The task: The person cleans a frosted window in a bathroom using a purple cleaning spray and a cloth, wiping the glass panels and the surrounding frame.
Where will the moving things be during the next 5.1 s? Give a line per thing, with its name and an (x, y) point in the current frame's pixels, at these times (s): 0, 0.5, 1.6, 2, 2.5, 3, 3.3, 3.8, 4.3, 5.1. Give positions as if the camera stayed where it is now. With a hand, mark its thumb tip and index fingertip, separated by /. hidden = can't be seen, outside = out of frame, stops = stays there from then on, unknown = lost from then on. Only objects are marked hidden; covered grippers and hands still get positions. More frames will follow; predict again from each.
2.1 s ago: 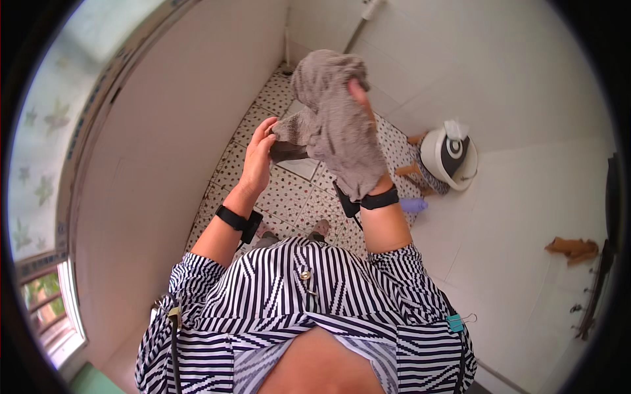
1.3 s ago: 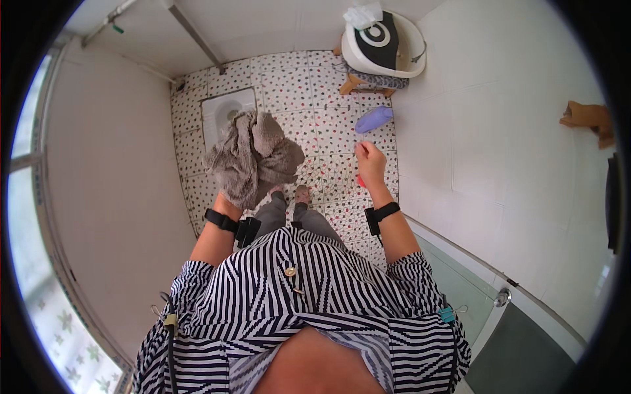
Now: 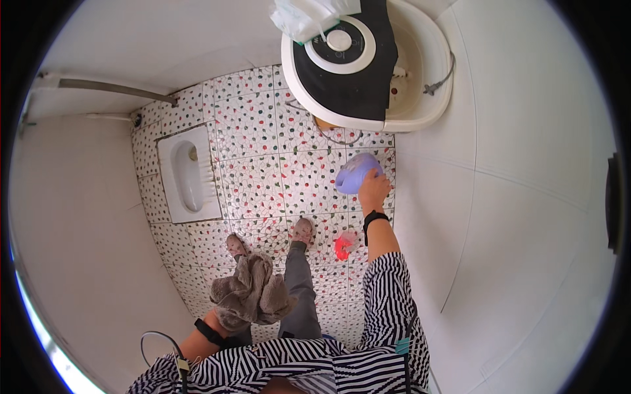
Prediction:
gray-brown cloth: (251, 293) (243, 311) (217, 307) (229, 301) (239, 294) (246, 290) (249, 285) (225, 242) (212, 232) (204, 236)
purple detergent bottle: (356, 174) (356, 174) (356, 174) (356, 174) (356, 174) (356, 174) (360, 177) (338, 208) (265, 270) (232, 281)
purple bottle cap: (375, 174) hidden (345, 185) (375, 61) (358, 34) stops
left hand: (248, 306)/(252, 292) (245, 320)/(252, 301) (225, 306)/(230, 283) (233, 306)/(238, 285) (242, 299)/(243, 276) (250, 296)/(246, 275) (249, 293)/(244, 272) (239, 242)/(221, 216) (223, 240)/(205, 221) (215, 243)/(198, 226)
right hand: (367, 178)/(376, 173) (367, 187)/(375, 187) (349, 180)/(354, 166) (368, 62)/(392, 47) (381, 115)/(386, 109) (336, 187)/(344, 191) (339, 184)/(351, 182) (336, 227)/(343, 220) (281, 296)/(288, 276) (246, 306)/(253, 288)

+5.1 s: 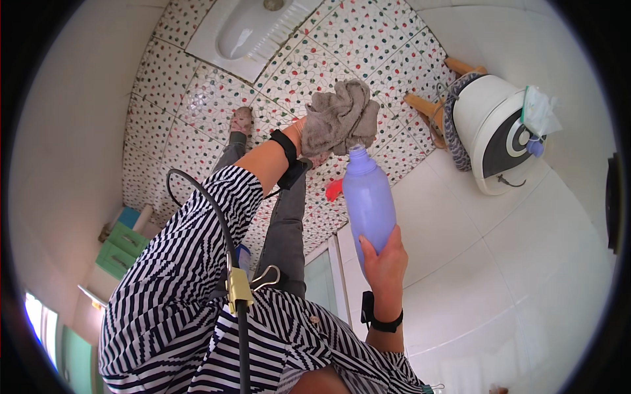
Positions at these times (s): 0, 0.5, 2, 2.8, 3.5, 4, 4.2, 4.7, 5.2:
gray-brown cloth: (340, 118) (342, 120) (375, 135) (367, 149) (382, 190) (377, 323) (363, 353) hidden hidden
purple detergent bottle: (369, 203) (372, 203) (418, 208) (433, 177) (463, 213) (463, 213) hidden hidden hidden
left hand: (345, 135)/(354, 106) (349, 137)/(358, 110) (377, 143)/(389, 125) (372, 153)/(376, 133) (405, 182)/(405, 158) (361, 327)/(379, 293) (357, 370)/(362, 350) unknown
right hand: (367, 238)/(391, 224) (368, 238)/(393, 228) (381, 232)/(392, 228) (408, 177)/(410, 180) (353, 185)/(358, 176) (356, 313)/(376, 292) (348, 354)/(362, 335) unknown

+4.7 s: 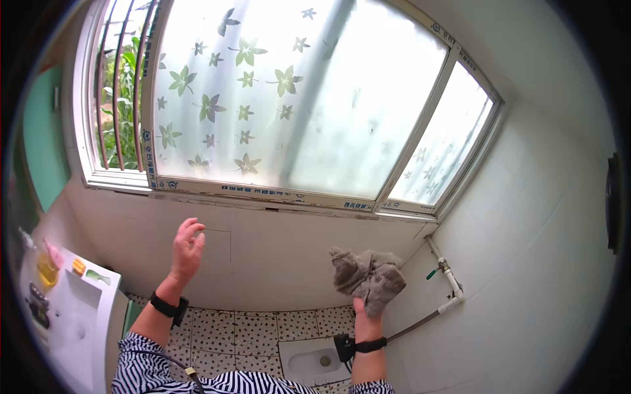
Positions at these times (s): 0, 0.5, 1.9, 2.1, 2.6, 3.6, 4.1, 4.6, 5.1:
gray-brown cloth: (368, 278) (358, 133) (222, 148) (235, 147) (317, 107) (174, 63) (183, 124) (139, 132) (166, 6)
left hand: (202, 236)/(203, 229) (152, 143)/(144, 140) (155, 137)/(154, 140) (150, 139)/(148, 141) (150, 140)/(148, 142) (132, 142)/(142, 144) (118, 145)/(135, 142) (122, 141)/(136, 139) (138, 146)/(144, 142)
right hand: (380, 279)/(377, 265) (342, 142)/(357, 131) (218, 161)/(218, 147) (243, 159)/(235, 154) (301, 119)/(303, 103) (176, 80)/(165, 67) (185, 132)/(179, 127) (147, 139)/(138, 133) (169, 13)/(158, 4)

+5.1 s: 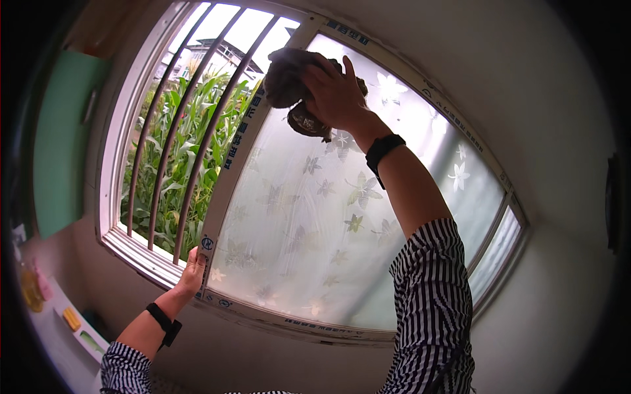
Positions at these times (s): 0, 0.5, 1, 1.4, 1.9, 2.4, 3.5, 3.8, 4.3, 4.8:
gray-brown cloth: (308, 87) (466, 161) (419, 121) (332, 126) (475, 171) (335, 212) (464, 199) (490, 201) (466, 250) (442, 239)
left hand: (201, 255)/(206, 248) (203, 252)/(208, 246) (205, 251)/(209, 245) (206, 250)/(207, 242) (213, 254)/(203, 247) (214, 255)/(204, 247) (209, 254)/(201, 246) (212, 258)/(217, 253) (211, 252)/(211, 247) (201, 250)/(202, 244)
right hand: (307, 99)/(298, 76) (455, 166)/(467, 153) (390, 105)/(406, 94) (323, 159)/(321, 142) (462, 163)/(471, 153) (332, 238)/(325, 222) (454, 209)/(458, 194) (482, 197)/(489, 189) (463, 245)/(470, 242) (434, 234)/(441, 225)

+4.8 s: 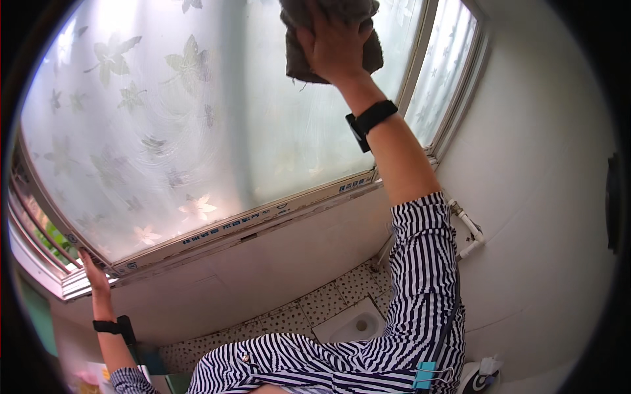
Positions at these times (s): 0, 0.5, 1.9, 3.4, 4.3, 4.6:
gray-brown cloth: (331, 34) (266, 190) (181, 143) (218, 100) outside hidden
right hand: (306, 32)/(317, 14) (233, 207)/(237, 186) (170, 177)/(169, 150) (171, 136)/(182, 103) outside unknown

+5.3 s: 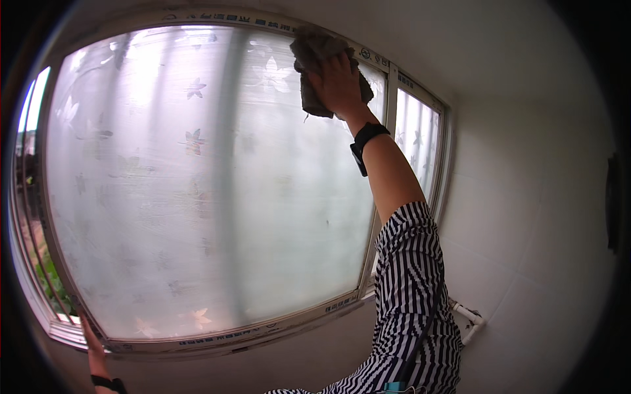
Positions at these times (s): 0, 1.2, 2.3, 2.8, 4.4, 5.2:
gray-brown cloth: (328, 71) (345, 308) (250, 322) (321, 263) (467, 168) (427, 138)
frosted sliding window panel: (207, 177) (207, 177) (141, 256) (327, 141) stops
left hand: (79, 315)/(82, 307) (57, 330)/(62, 327) (140, 335)/(129, 322) (269, 327)/(266, 306) (372, 238)/(376, 217) (370, 228)/(378, 211)
right hand: (307, 73)/(318, 51) (340, 293)/(347, 286) (237, 322)/(247, 314) (315, 267)/(317, 256) (460, 166)/(465, 156) (425, 137)/(425, 129)

